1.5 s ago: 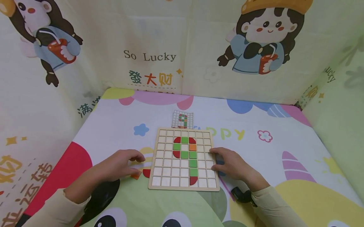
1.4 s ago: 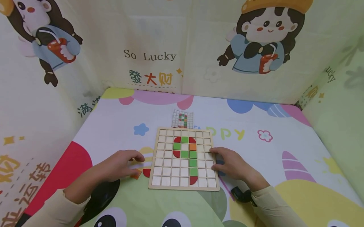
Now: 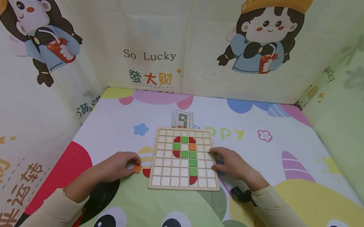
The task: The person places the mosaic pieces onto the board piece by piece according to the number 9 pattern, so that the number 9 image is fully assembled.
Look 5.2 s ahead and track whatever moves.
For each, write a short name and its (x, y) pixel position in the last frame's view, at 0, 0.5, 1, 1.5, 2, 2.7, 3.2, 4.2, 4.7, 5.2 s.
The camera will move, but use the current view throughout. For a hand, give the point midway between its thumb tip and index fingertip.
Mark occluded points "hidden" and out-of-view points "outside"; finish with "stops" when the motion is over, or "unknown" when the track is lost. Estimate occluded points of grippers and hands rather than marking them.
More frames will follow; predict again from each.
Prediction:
orange square mosaic tile: (137, 169) (137, 167) (138, 163) (146, 161) (155, 162) (167, 166) (175, 170) (182, 176) (182, 177) (183, 179)
left hand: (136, 172) (136, 171) (137, 167) (145, 164) (154, 165) (167, 169) (174, 172) (182, 178) stops

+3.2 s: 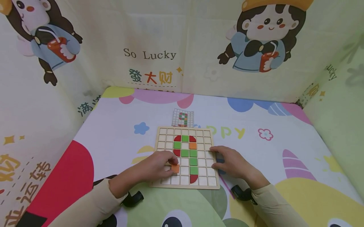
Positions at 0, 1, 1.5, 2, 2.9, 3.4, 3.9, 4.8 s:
orange square mosaic tile: (175, 169) (183, 174) (182, 176) (183, 177) (185, 179) stops
left hand: (175, 171) (182, 177) (182, 178) (182, 179) (184, 183) (183, 183) (185, 182) (186, 184)

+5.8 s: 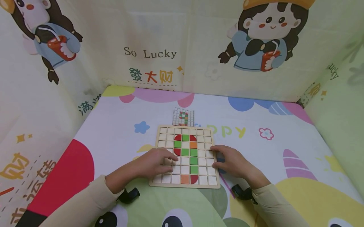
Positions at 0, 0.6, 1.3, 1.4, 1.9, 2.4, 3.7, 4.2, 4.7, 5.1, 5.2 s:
red quarter-circle mosaic tile: (147, 169) (147, 169) (147, 169) (147, 169) (148, 170) (148, 169) (147, 159) (146, 157) stops
left hand: (174, 167) (161, 161) (151, 165) (150, 166) (149, 169) (148, 169) (147, 161) (145, 156) stops

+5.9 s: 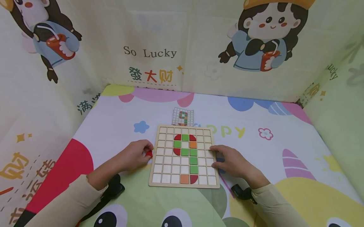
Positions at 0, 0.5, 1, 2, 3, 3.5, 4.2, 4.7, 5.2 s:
red quarter-circle mosaic tile: (149, 154) (153, 153) (152, 154) (153, 154) (154, 154) (158, 154) (167, 160) (170, 162) (173, 166)
left hand: (149, 155) (153, 156) (152, 156) (152, 157) (156, 158) (159, 158) (168, 163) (172, 166) (175, 170)

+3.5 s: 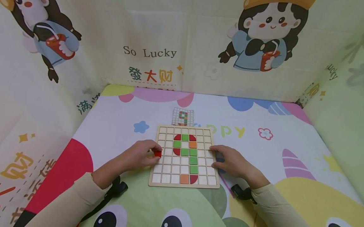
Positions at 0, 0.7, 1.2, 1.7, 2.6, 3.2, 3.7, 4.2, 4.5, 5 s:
red quarter-circle mosaic tile: (158, 154) (167, 160) (170, 162) (173, 166) (174, 171) (175, 174) (176, 177) stops
left hand: (159, 158) (168, 163) (172, 166) (175, 170) (177, 176) (177, 179) stops

